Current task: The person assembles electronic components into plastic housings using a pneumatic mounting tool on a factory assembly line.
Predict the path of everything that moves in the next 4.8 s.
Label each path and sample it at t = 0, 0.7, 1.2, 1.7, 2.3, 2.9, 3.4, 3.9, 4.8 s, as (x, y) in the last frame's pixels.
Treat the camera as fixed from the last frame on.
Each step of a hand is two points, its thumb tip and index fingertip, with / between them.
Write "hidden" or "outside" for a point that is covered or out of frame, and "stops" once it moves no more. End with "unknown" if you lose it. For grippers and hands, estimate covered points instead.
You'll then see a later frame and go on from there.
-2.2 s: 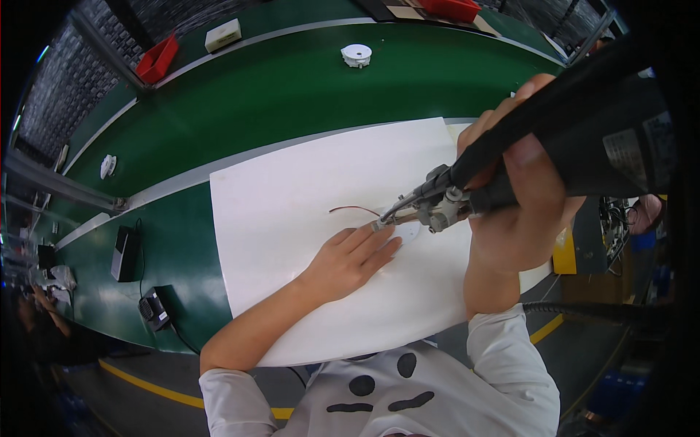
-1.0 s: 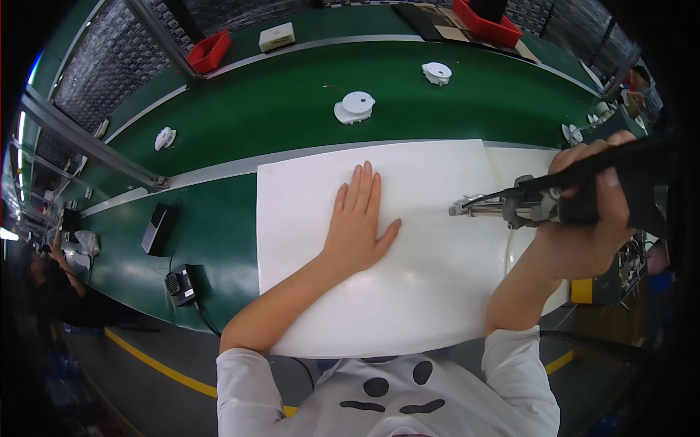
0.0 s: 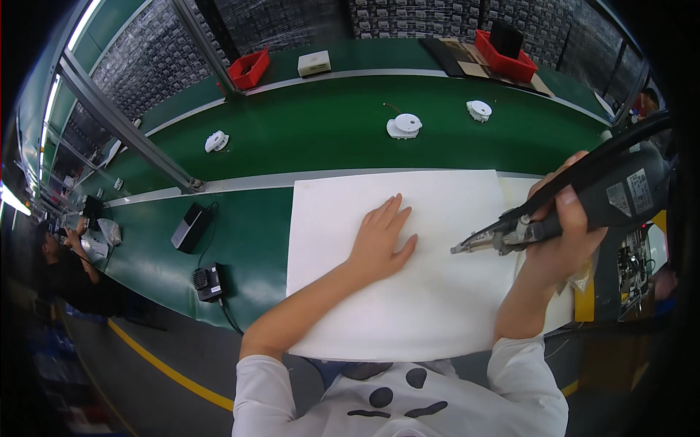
black pneumatic screwdriver: (580, 208) (546, 187) (534, 180) (519, 172) (509, 167) (494, 155) (525, 170) (504, 165) (487, 156)
white plastic housing with wire: (217, 141) (229, 136) (352, 173) (365, 223) (397, 207) (394, 205) (410, 216) (410, 218) (403, 218)
left hand: (412, 236)/(407, 207) (232, 152)/(229, 145) (311, 169)/(315, 170) (337, 260)/(330, 247) (406, 261)/(412, 246) (404, 259)/(414, 240) (403, 266)/(420, 253) stops
right hand: (565, 188)/(575, 151) (558, 170)/(558, 137) (528, 157)/(534, 133) (502, 173)/(506, 148) (475, 157)/(485, 129) (455, 154)/(461, 140) (505, 148)/(521, 120) (475, 150)/(485, 119) (451, 157)/(453, 140)

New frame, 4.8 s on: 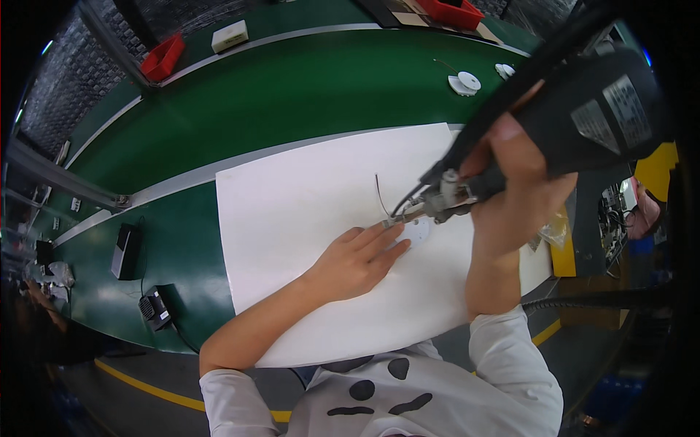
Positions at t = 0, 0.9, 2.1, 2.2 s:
black pneumatic screwdriver: (541, 137) (597, 154) (602, 127) (606, 132)
white plastic housing with wire: (413, 228) (435, 71) stops
left hand: (383, 258)/(401, 240) (366, 222)/(352, 181) (359, 224)/(348, 185) (367, 223)/(357, 184)
right hand: (489, 135)/(481, 105) (572, 117)/(577, 92) (545, 99)/(554, 90) (555, 106)/(565, 98)

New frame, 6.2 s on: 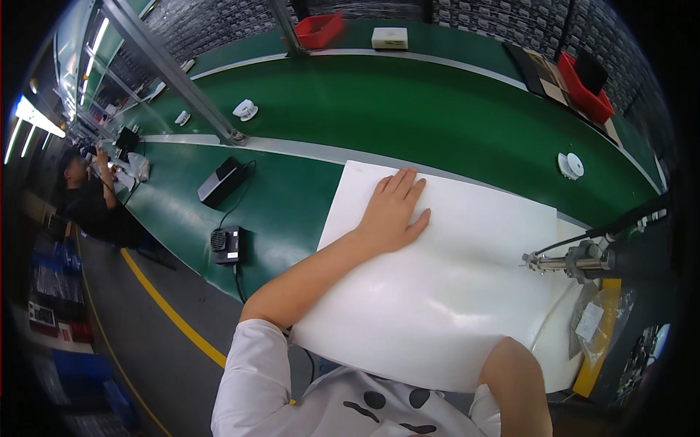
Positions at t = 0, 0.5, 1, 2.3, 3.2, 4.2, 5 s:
black pneumatic screwdriver: (629, 253) (629, 253) (629, 253) (617, 260) (598, 239) (611, 255) (620, 305)
white plastic housing with wire: (245, 109) (254, 109) (276, 101) (475, 250) (468, 243) (483, 266) (443, 150)
left hand: (428, 211)/(426, 182) (287, 119)/(275, 109) (266, 116)/(261, 112) (447, 288)/(457, 275) (445, 286)/(458, 275) (443, 293)/(462, 287) (443, 250)/(449, 202)

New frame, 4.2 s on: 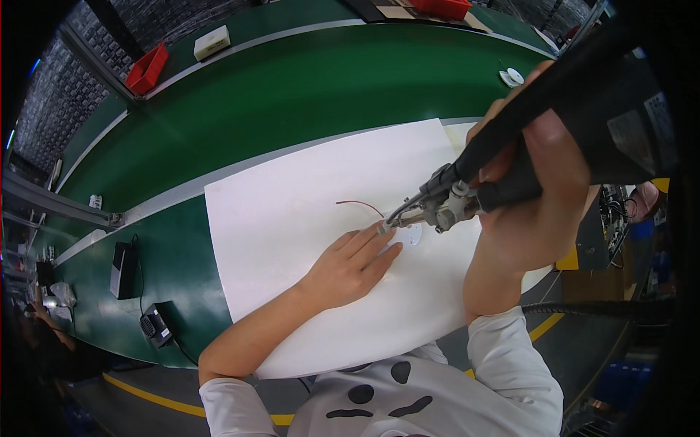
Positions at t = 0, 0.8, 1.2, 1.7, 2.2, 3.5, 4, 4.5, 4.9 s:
black pneumatic screwdriver: (563, 142) (590, 186) (554, 165) (540, 167) (548, 192) (544, 157) (566, 152) (548, 144) (531, 136)
white plastic housing with wire: (406, 231) (288, 123) (342, 54) stops
white plastic housing with wire: (95, 201) (95, 201) (95, 201) (95, 201) (117, 183) (187, 177) (349, 218) (367, 212) (367, 213)
left hand: (382, 261)/(398, 246) (357, 220)/(336, 170) (351, 216)/(323, 173) (216, 159)/(191, 141) (127, 186)/(100, 178) (173, 172)/(171, 172) (325, 234)/(326, 215) (369, 253)/(381, 232) (370, 253)/(382, 232)
right hand: (554, 124)/(515, 67) (643, 183)/(617, 109) (587, 144)/(579, 94) (569, 154)/(561, 105) (581, 178)/(603, 156) (568, 122)/(557, 79) (582, 124)/(559, 84) (522, 108)/(500, 66) (506, 104)/(480, 71)

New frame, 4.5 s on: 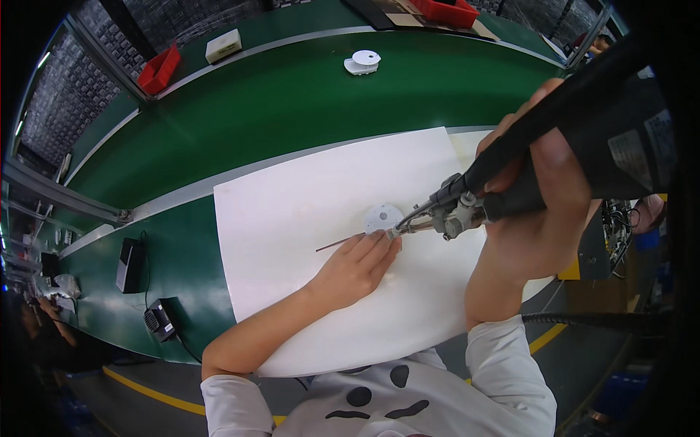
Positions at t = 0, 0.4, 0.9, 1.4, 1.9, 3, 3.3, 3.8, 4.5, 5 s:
black pneumatic screwdriver: (563, 158) (545, 150) (589, 191) (565, 168) (549, 153) (574, 173) (588, 172) (589, 190) (552, 179) (575, 181)
white plastic housing with wire: (383, 220) (383, 220) (403, 238) (406, 236) (408, 238) (272, 86) stops
left hand: (383, 261)/(395, 240) (384, 260)/(396, 239) (390, 275)/(402, 255) (389, 271)/(403, 248) (389, 273)/(404, 248) (365, 232)/(353, 192) (364, 234)/(358, 198) (360, 239)/(363, 215) (364, 227)/(349, 187) unknown
right hand: (545, 126)/(523, 82) (530, 121)/(505, 86) (557, 133)/(539, 90) (546, 129)/(526, 86) (507, 123)/(501, 77) (583, 146)/(575, 104) (585, 147)/(583, 110) (594, 161)/(582, 113) (600, 142)/(586, 105) (577, 152)/(572, 100)

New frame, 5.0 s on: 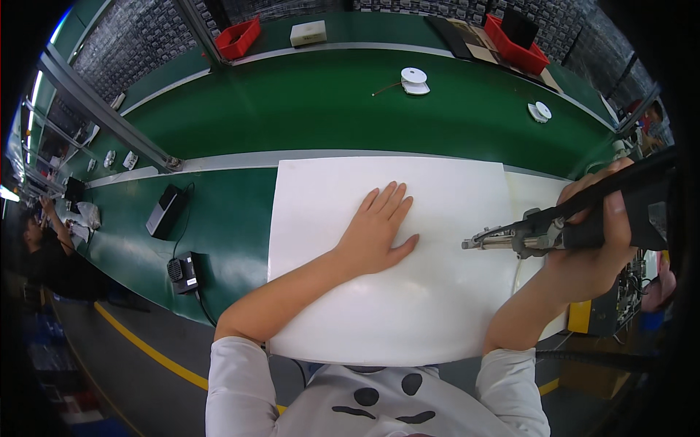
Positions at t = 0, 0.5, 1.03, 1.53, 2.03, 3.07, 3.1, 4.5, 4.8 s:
black pneumatic screwdriver: (602, 219) (608, 215) (607, 211) (610, 209) (607, 207) (602, 209) (603, 209) (579, 208) (582, 216)
right hand: (605, 195)/(609, 157) (604, 188)/(602, 148) (598, 187)/(599, 143) (601, 182)/(607, 155) (596, 184)/(596, 146) (591, 176)/(589, 143) (591, 176)/(589, 143) (592, 183)/(585, 141) (591, 187)/(584, 144)

